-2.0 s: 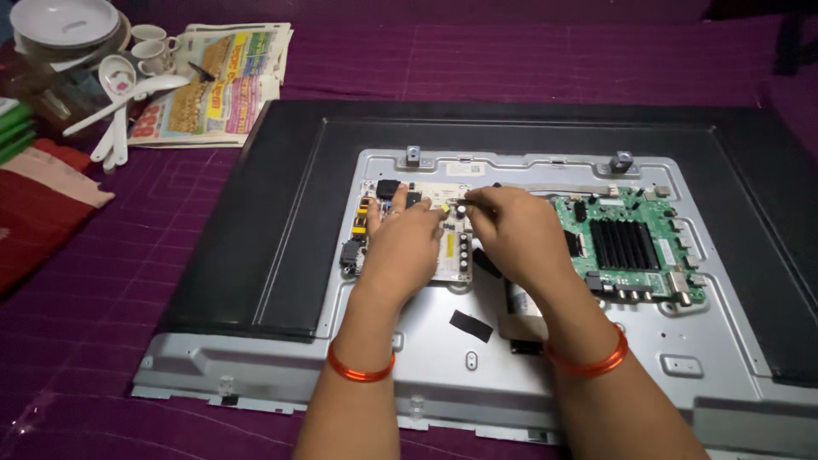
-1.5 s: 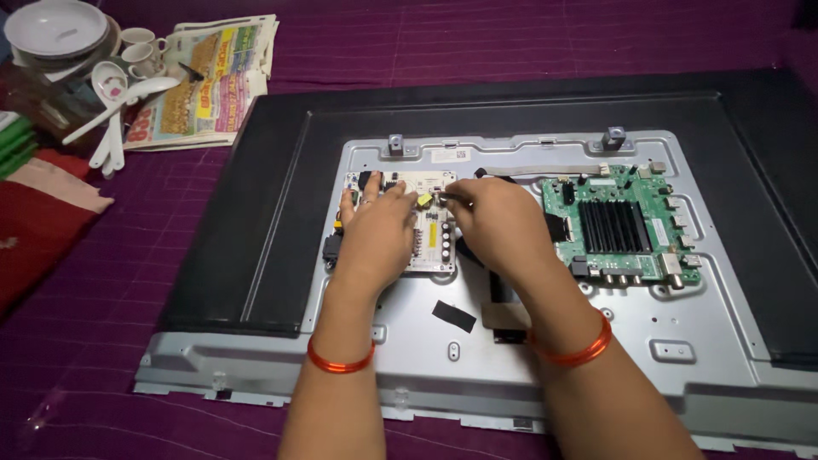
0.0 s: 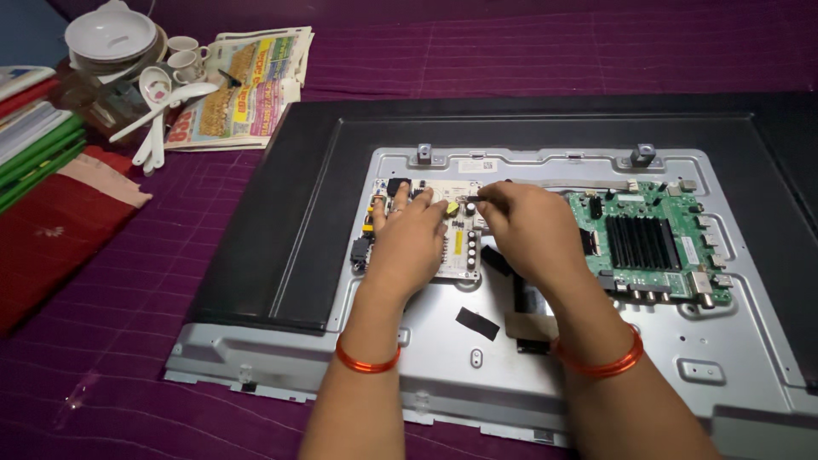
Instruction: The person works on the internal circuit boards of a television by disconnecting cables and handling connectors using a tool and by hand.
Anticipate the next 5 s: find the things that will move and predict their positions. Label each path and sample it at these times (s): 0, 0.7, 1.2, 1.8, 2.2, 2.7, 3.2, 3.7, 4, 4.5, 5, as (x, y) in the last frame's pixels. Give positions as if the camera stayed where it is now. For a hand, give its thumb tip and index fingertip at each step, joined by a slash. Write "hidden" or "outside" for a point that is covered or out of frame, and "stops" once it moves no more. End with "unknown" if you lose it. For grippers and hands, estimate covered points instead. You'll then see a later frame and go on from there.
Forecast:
left hand: (441, 227)/(445, 205) (440, 231)/(444, 206) (447, 225)/(448, 195) (445, 248)/(449, 218) (444, 256)/(455, 215) (441, 248)/(458, 214) (440, 249)/(458, 218) stops
right hand: (481, 206)/(480, 197) (474, 210)/(476, 201) (485, 192)/(489, 179) (489, 222)/(494, 207) (491, 217)/(499, 202) (494, 214)/(496, 201) (489, 218)/(488, 206) (493, 219)/(492, 207) (500, 209)/(499, 197) (490, 216)/(487, 204) (486, 226)/(482, 212)

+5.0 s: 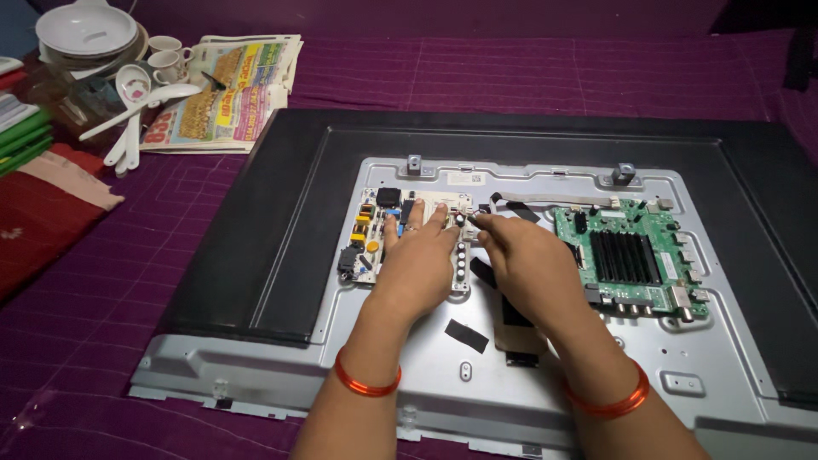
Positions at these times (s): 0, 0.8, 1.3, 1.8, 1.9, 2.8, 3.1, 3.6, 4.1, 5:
small green and black screwdriver: (477, 221) (479, 215) (477, 220) (478, 217) (474, 220) (476, 217) (473, 199) (476, 208) stops
left hand: (438, 257)/(454, 230) (460, 252)/(472, 230) (474, 253)/(470, 235) (476, 247)/(471, 224) (475, 246)/(472, 225) (474, 249)/(470, 222) (481, 239)/(471, 198) (482, 242)/(471, 208) (486, 241)/(478, 208) (482, 242)/(470, 205)
right hand: (482, 236)/(478, 221) (486, 225)/(483, 212) (483, 232)/(478, 219) (484, 230)/(480, 216) (482, 231)/(478, 217) (483, 229)/(478, 213) (483, 218)/(483, 194) (485, 217)/(484, 200) (497, 213)/(494, 201) (492, 214)/(492, 202)

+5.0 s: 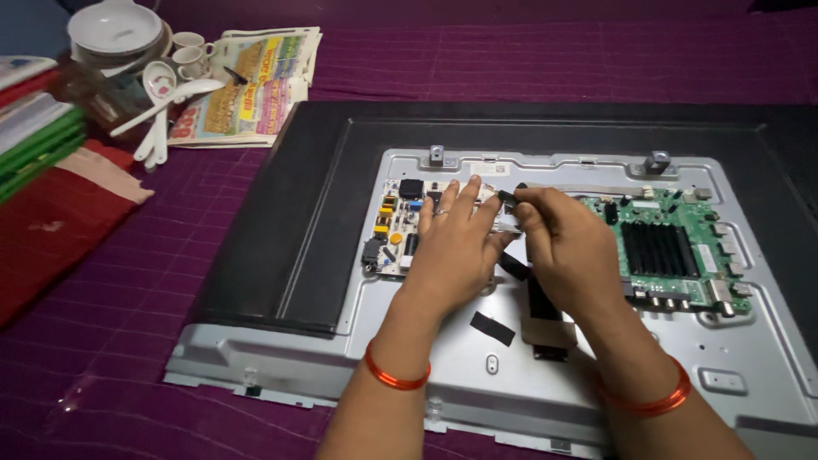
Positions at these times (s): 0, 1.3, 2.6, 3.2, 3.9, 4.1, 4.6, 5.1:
left hand: (510, 235)/(497, 197) (507, 250)/(491, 204) (506, 250)/(491, 213) (504, 248)/(489, 214) (485, 239)/(476, 203) (487, 240)/(474, 201) stops
right hand: (522, 207)/(521, 194) (516, 214)/(512, 200) (516, 220)/(512, 208) (524, 209)/(525, 196) (519, 219)/(517, 202) (518, 220)/(511, 203) stops

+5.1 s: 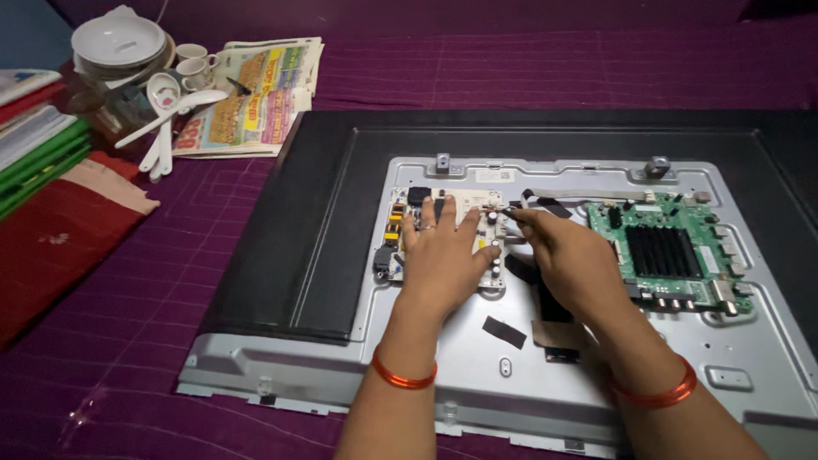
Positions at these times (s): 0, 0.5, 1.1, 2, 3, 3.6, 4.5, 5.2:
small green and black screwdriver: (511, 213) (522, 203) (522, 205) (518, 208) (513, 205) (490, 213) (505, 208) (506, 210)
left hand: (497, 249)/(475, 210) (515, 238)/(481, 187) (515, 240)/(480, 189) (515, 246)/(485, 195) (505, 250)/(482, 204) (504, 252)/(479, 211) stops
right hand: (526, 229)/(518, 213) (545, 215)/(530, 199) (542, 215)/(528, 197) (539, 218)/(525, 202) (526, 226)/(519, 204) (518, 241)/(498, 209) (527, 232)/(513, 207) (531, 230)/(515, 209)

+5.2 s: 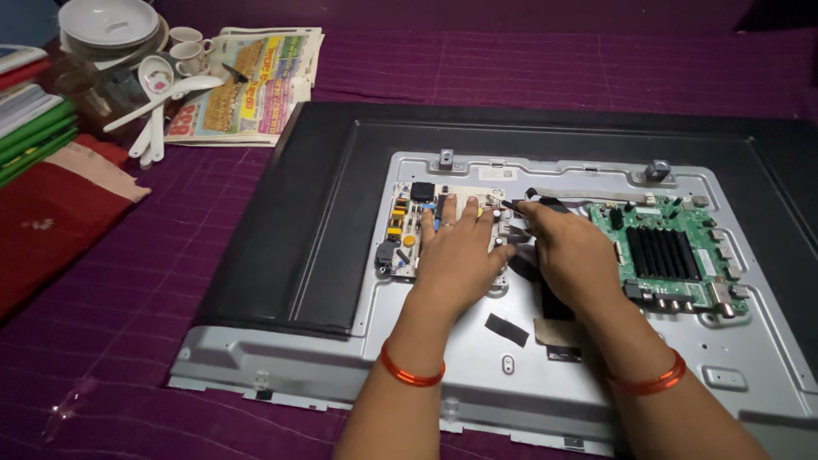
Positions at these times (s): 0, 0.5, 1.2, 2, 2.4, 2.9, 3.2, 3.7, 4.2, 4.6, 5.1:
small green and black screwdriver: (513, 206) (523, 211) (538, 220) (526, 222) (518, 228) (512, 227) stops
left hand: (512, 248)/(487, 208) (513, 251)/(493, 209) (504, 257)/(490, 219) (489, 247)/(486, 223) (489, 249)/(489, 227) (491, 246)/(488, 219) (491, 245)/(489, 221) (475, 242)/(484, 227) (474, 246)/(483, 227) (473, 242)/(480, 231) (479, 243)/(484, 237)
right hand: (537, 226)/(522, 205) (534, 229)/(531, 214) (538, 225)/(544, 219) (531, 228)/(532, 222) (526, 231)/(525, 223) (523, 233)/(520, 223) (523, 234)/(518, 225) (519, 235)/(515, 228) (520, 236)/(515, 225) (528, 231)/(521, 221) (520, 234)/(516, 227)

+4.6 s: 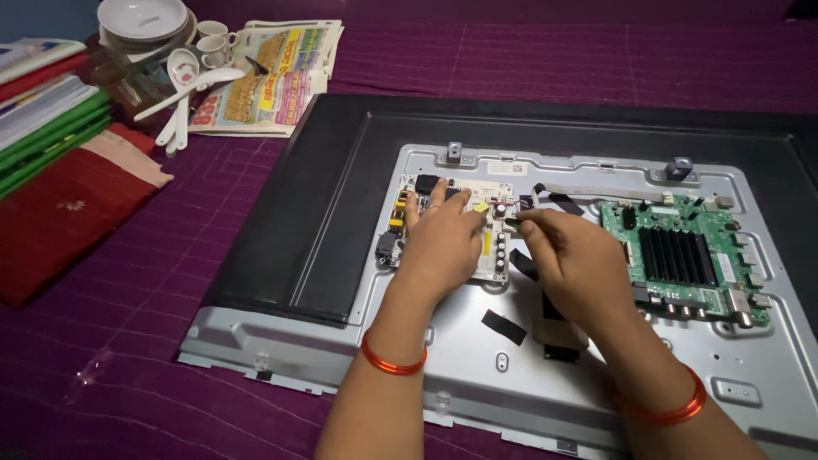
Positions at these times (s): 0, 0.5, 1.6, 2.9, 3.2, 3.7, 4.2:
small green and black screwdriver: (514, 222) (511, 226) (527, 220) (549, 211) (557, 201) (530, 217) (521, 230)
left hand: (474, 236)/(483, 225) (481, 237)/(487, 231) (485, 242)/(501, 220) (489, 244)/(498, 222) (504, 234)/(506, 214) (535, 236)/(527, 223) (514, 243)/(507, 242)
right hand: (526, 226)/(522, 215) (518, 228)/(517, 221) (538, 217)/(537, 210) (552, 210)/(551, 209) (558, 205)/(544, 190) (537, 224)/(532, 204) (547, 218)/(553, 186)

